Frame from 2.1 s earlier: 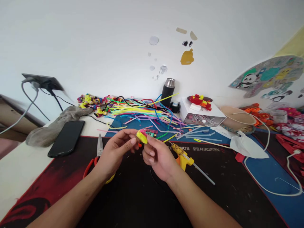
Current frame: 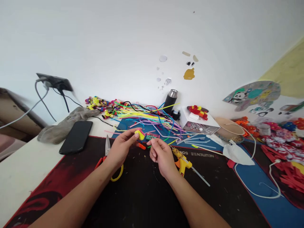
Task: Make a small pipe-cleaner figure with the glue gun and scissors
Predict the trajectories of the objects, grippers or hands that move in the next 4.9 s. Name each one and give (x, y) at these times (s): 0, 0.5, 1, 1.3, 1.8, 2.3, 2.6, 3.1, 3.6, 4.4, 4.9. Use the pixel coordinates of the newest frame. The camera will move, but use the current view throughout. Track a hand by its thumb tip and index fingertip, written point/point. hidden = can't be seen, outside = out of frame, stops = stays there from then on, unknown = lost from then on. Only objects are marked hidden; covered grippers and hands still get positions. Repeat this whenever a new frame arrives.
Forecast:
yellow hot glue gun: (182, 161) (182, 161) (181, 163) (181, 162) (178, 161) (182, 164) (181, 154) (166, 132) (163, 137) (160, 141) (160, 141)
left hand: (141, 133)/(142, 129) (139, 132)/(140, 130) (142, 135)/(141, 134) (142, 135)/(142, 134) (145, 137)/(145, 137) (145, 137)/(146, 136) (146, 137)/(146, 137) (139, 131)/(139, 130) (138, 133)/(137, 129) (141, 135)/(140, 130) (142, 136)/(141, 131)
right hand: (152, 137)/(148, 145) (154, 148)/(153, 156) (183, 162)/(188, 174) (182, 166)/(186, 177) (177, 166)/(185, 175) (180, 166)/(184, 174) (182, 159)/(179, 163) (162, 138)/(159, 146) (162, 142)/(156, 141) (159, 142)/(154, 153) (158, 142)/(156, 155)

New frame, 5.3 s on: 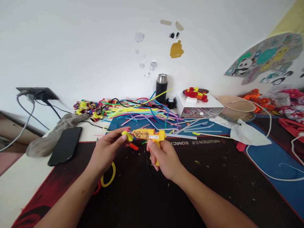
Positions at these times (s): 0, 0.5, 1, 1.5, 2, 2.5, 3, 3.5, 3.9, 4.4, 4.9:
yellow and pink pipe-cleaner figure: (128, 136) (128, 136) (127, 135) (126, 135) (125, 134) (124, 133) (122, 132) (126, 133) (128, 136) stops
left hand: (128, 135)/(130, 128) (129, 136)/(130, 128) (127, 135)/(128, 127) (126, 134)/(127, 127) (125, 134)/(126, 127) (125, 132)/(125, 126) (123, 131)/(123, 125) (126, 133)/(126, 126) (128, 135)/(129, 128) stops
right hand: (146, 138)/(148, 153) (146, 138)/(150, 152) (146, 140)/(149, 155) (146, 139)/(150, 155) (146, 139)/(151, 155) (145, 141)/(150, 157) (145, 141)/(149, 156) (147, 138)/(146, 147) (147, 140)/(149, 153) (147, 140)/(151, 155) (147, 141)/(153, 158)

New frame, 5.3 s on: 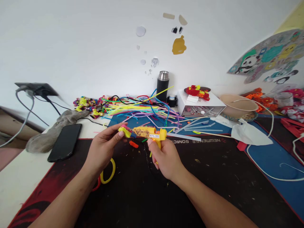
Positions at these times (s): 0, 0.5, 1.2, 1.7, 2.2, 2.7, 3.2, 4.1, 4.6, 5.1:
left hand: (125, 132)/(126, 124) (124, 131)/(123, 123) (121, 128)/(120, 122) (127, 130)/(126, 124) (128, 132)/(127, 125) (128, 132)/(127, 125) (128, 132)/(127, 125) (127, 132)/(126, 124) (125, 131)/(124, 124) (122, 129)/(122, 123)
right hand: (147, 139)/(154, 158) (147, 139)/(154, 157) (145, 140)/(147, 150) (145, 140)/(145, 148) (145, 138)/(147, 151) (146, 140)/(151, 157) (146, 139)/(153, 158) stops

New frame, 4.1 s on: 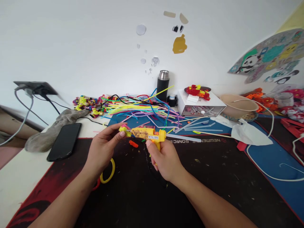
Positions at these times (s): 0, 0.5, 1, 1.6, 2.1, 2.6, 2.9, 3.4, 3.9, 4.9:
left hand: (127, 131)/(126, 124) (125, 130)/(124, 123) (122, 128)/(121, 122) (121, 126)/(121, 121) (124, 129)/(124, 123) stops
right hand: (146, 140)/(154, 158) (146, 140)/(154, 159) (145, 141)/(154, 159) (144, 139)/(143, 146) (145, 140)/(145, 150) (146, 139)/(146, 152) stops

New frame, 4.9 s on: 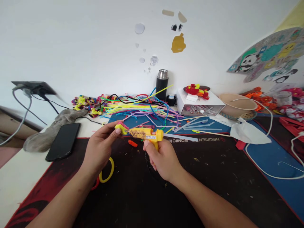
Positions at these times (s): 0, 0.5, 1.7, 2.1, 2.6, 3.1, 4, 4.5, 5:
yellow and pink pipe-cleaner figure: (122, 129) (119, 127) (123, 130) (123, 130) (121, 129) (115, 125) (119, 128) stops
yellow hot glue gun: (150, 135) (149, 135) (152, 133) (151, 133) (151, 134) (148, 137) (183, 149) (182, 155) (183, 154)
left hand: (121, 128)/(121, 122) (119, 126)/(119, 120) (124, 129)/(123, 123) (123, 129)/(123, 124) (122, 128)/(121, 122) (116, 125)/(114, 118) (118, 126)/(123, 121) stops
right hand: (144, 140)/(145, 152) (143, 141)/(145, 153) (145, 139)/(148, 151) (146, 139)/(148, 151) (145, 139)/(147, 150) (142, 142)/(144, 150) (179, 144)/(173, 151) (181, 154)/(185, 178) (146, 157)/(149, 157)

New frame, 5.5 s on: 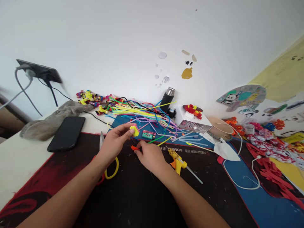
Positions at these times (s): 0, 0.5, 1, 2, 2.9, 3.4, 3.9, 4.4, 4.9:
yellow and pink pipe-cleaner figure: (134, 131) (135, 133) (140, 138) (141, 140) (141, 141) (140, 138) (140, 138) (139, 138) (137, 136)
small orange pipe-cleaner piece: (134, 148) (141, 140) (144, 136) (144, 138) (144, 138) (143, 136) (143, 135) (142, 136) (139, 136)
left hand: (137, 128)/(136, 126) (138, 131)/(137, 128) (145, 137)/(142, 133) (146, 140)/(144, 135) (148, 143)/(145, 138) (144, 137)/(143, 137) (143, 136)/(142, 137) (143, 138)/(142, 135) (146, 138)/(142, 134)
right hand: (136, 150)/(137, 148) (142, 144)/(143, 145) (146, 139)/(146, 140) (145, 140)/(145, 142) (145, 140)/(146, 144) (145, 138)/(145, 139) (144, 141)/(144, 140) (144, 142)/(143, 142) (142, 144)/(138, 145)

